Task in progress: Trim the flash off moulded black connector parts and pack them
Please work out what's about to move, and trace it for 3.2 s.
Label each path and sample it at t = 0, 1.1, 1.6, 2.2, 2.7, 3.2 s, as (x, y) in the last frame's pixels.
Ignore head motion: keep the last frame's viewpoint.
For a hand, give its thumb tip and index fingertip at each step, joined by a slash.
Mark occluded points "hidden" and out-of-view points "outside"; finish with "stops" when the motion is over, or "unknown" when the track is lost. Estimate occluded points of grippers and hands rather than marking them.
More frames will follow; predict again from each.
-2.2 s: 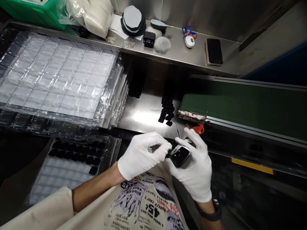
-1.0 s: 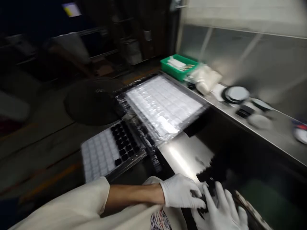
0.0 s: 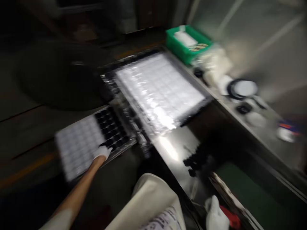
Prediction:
black moulded connector part: (104, 146) hidden hidden hidden (148, 229) (148, 229)
left hand: (117, 147)/(112, 151) outside outside outside outside outside
right hand: (207, 191)/(204, 201) outside outside outside outside outside

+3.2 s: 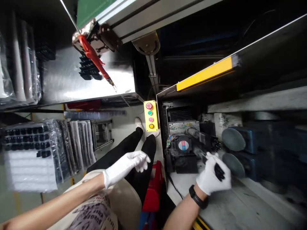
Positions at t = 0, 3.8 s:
black moulded connector part: (219, 172) (147, 154)
left hand: (147, 156)/(150, 164) (146, 153)/(142, 151)
right hand: (212, 155)/(212, 157) (210, 128)/(211, 134)

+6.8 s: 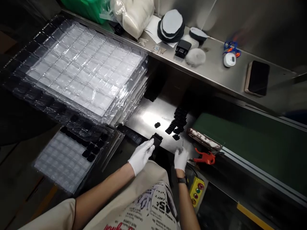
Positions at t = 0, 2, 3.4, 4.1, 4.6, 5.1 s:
black moulded connector part: (156, 141) (122, 155) (155, 108) stops
black moulded connector part: (157, 125) hidden (150, 104) stops
black moulded connector part: hidden hidden hidden (195, 184) outside hidden
left hand: (153, 140)/(151, 140) (120, 159)/(114, 159) unknown

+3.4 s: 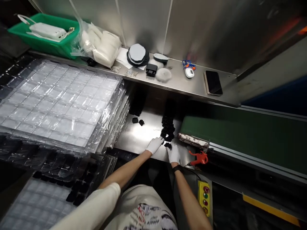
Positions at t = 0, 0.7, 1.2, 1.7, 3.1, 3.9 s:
black moulded connector part: hidden (199, 190) outside hidden hidden hidden

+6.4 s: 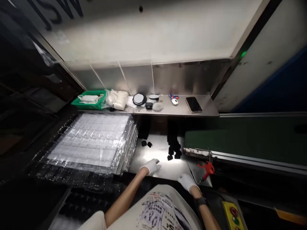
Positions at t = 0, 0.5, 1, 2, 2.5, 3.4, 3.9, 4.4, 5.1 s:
black moulded connector part: (150, 144) (151, 149) (153, 154) (181, 179) (184, 185) (185, 187) (181, 185) (181, 184) (179, 182)
black moulded connector part: (144, 143) (146, 148) (147, 154) (162, 174) (159, 178) (167, 185) (168, 178) (168, 181) (172, 181)

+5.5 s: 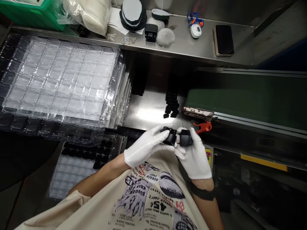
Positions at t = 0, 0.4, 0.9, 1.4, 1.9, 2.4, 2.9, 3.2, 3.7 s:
black moulded connector part: (169, 135) (172, 135) (170, 130) (169, 130) (168, 131) (163, 128) (159, 134) (161, 135) (165, 135)
left hand: (172, 130)/(177, 127) (173, 129)/(182, 127) (168, 123)/(177, 120) (157, 115)/(178, 119) (160, 119)/(178, 119) (178, 130)/(175, 127) (161, 116)/(175, 127) (162, 118)/(177, 129) (167, 120)/(177, 129)
right hand: (190, 126)/(180, 132) (193, 125)/(181, 134) (198, 126)/(181, 126) (200, 126)/(179, 124) (200, 128)/(180, 124) (184, 134)/(182, 126) (187, 128)/(183, 131) (194, 124)/(181, 136) (196, 126)/(181, 136)

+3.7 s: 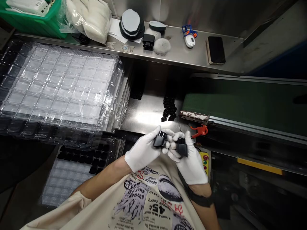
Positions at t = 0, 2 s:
black moulded connector part: (182, 148) (163, 127)
black moulded connector part: (160, 139) (148, 127)
left hand: (162, 125)/(172, 133) (147, 121)/(146, 123)
right hand: (189, 130)/(176, 140) (195, 125)/(194, 126)

